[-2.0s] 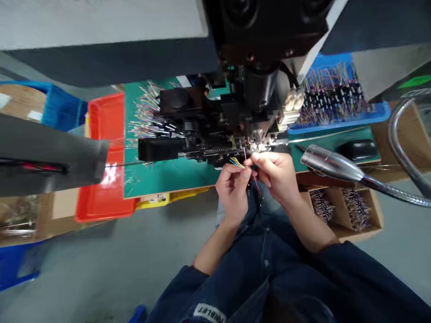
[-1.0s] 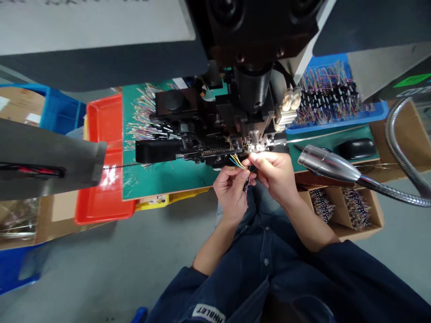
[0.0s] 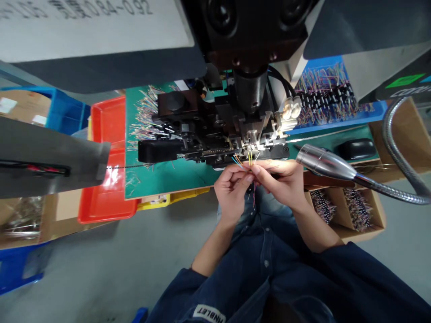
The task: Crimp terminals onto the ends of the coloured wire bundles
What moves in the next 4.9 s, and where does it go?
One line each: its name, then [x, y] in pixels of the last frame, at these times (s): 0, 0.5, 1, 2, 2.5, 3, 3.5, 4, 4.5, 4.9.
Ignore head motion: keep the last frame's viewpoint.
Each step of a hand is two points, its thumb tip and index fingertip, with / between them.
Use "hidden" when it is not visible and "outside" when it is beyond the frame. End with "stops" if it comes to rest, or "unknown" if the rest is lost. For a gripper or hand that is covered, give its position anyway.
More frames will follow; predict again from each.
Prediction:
left hand: [252, 173]/[247, 173] [246, 169]/[246, 170] [243, 168]/[244, 172] [245, 169]/[244, 176] [242, 167]/[242, 173] [247, 169]/[245, 175] [245, 169]/[241, 172] [245, 167]/[241, 173] [246, 172]/[243, 176] [246, 171]/[246, 172]
right hand: [250, 168]/[241, 167] [250, 156]/[244, 167] [247, 152]/[243, 167] [248, 158]/[245, 170] [250, 150]/[244, 166] [242, 161]/[241, 167] [248, 151]/[245, 167] [248, 151]/[243, 165] [246, 162]/[247, 172] [247, 163]/[242, 165]

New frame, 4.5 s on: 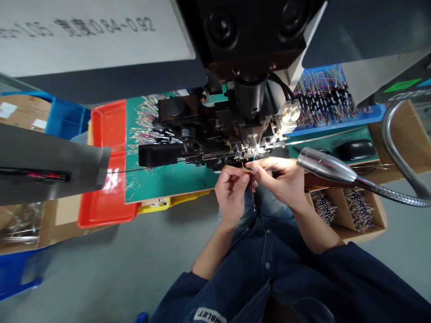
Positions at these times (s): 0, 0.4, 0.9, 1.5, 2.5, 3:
right hand: [247, 164]/[248, 174] [247, 165]/[242, 168] [248, 161]/[245, 170] [250, 154]/[248, 167] [249, 156]/[247, 167] [243, 161]/[241, 169]

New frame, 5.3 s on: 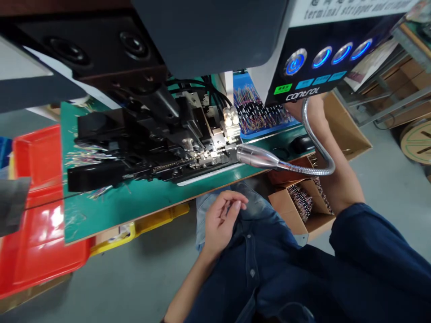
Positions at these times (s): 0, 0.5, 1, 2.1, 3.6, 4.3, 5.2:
coloured wire bundle with black sleeve: hidden hidden hidden [208, 211] [224, 203] [216, 204] [216, 210]
left hand: [238, 200]/[242, 199] [147, 185]/[126, 175] [136, 196]/[133, 195] [192, 195]/[196, 199] [227, 200]/[220, 202] [221, 197]/[217, 198] [222, 203]/[219, 207]

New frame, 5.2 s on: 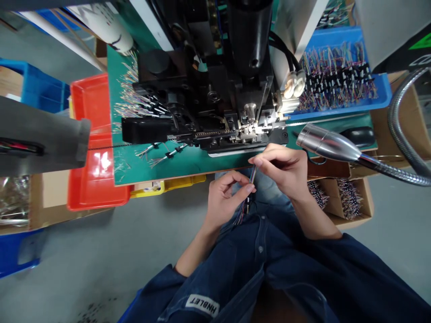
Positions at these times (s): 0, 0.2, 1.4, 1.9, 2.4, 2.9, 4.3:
coloured wire bundle with black sleeve: [249, 191] [247, 191] [241, 164] stops
left hand: [253, 185]/[249, 188] [253, 185]/[248, 185] [240, 153]/[235, 158] [242, 154]/[238, 160] stops
right hand: [251, 162]/[249, 167] [249, 162]/[246, 168] [246, 136]/[238, 151] [241, 141]/[234, 149] [244, 140]/[236, 151] [244, 147]/[237, 151] [242, 143]/[238, 153]

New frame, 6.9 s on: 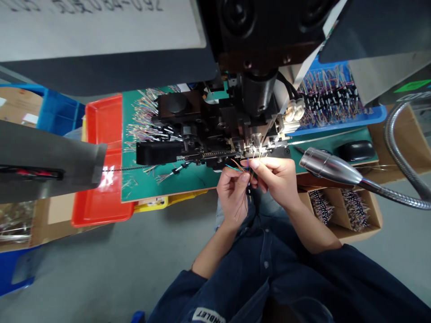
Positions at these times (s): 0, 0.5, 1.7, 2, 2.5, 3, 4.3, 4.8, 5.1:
coloured wire bundle with black sleeve: [248, 184] [246, 183] [245, 183] [248, 185] [246, 184] [247, 185] [255, 203] [253, 190] [249, 185]
left hand: [246, 173]/[244, 179] [242, 170]/[242, 176] [246, 170]/[241, 176] [248, 172]/[245, 178] [249, 170]/[243, 178] [247, 174]/[243, 177] [260, 188]/[255, 195] [253, 178]/[250, 184] [249, 171]/[246, 178]

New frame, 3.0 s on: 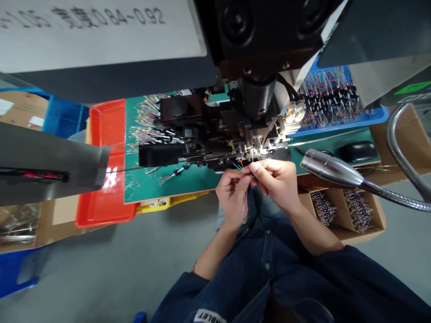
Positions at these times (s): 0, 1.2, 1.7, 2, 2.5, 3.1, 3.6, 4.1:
coloured wire bundle with black sleeve: [248, 187] [256, 205] [253, 191] [250, 187] [247, 185] [248, 185] [249, 189] [250, 189]
left hand: [248, 175]/[244, 179] [261, 190]/[255, 196] [253, 180]/[250, 185] [250, 173]/[247, 180] [247, 172]/[244, 178] [245, 173]/[244, 179] [247, 177]/[246, 182] [251, 177]/[248, 185]

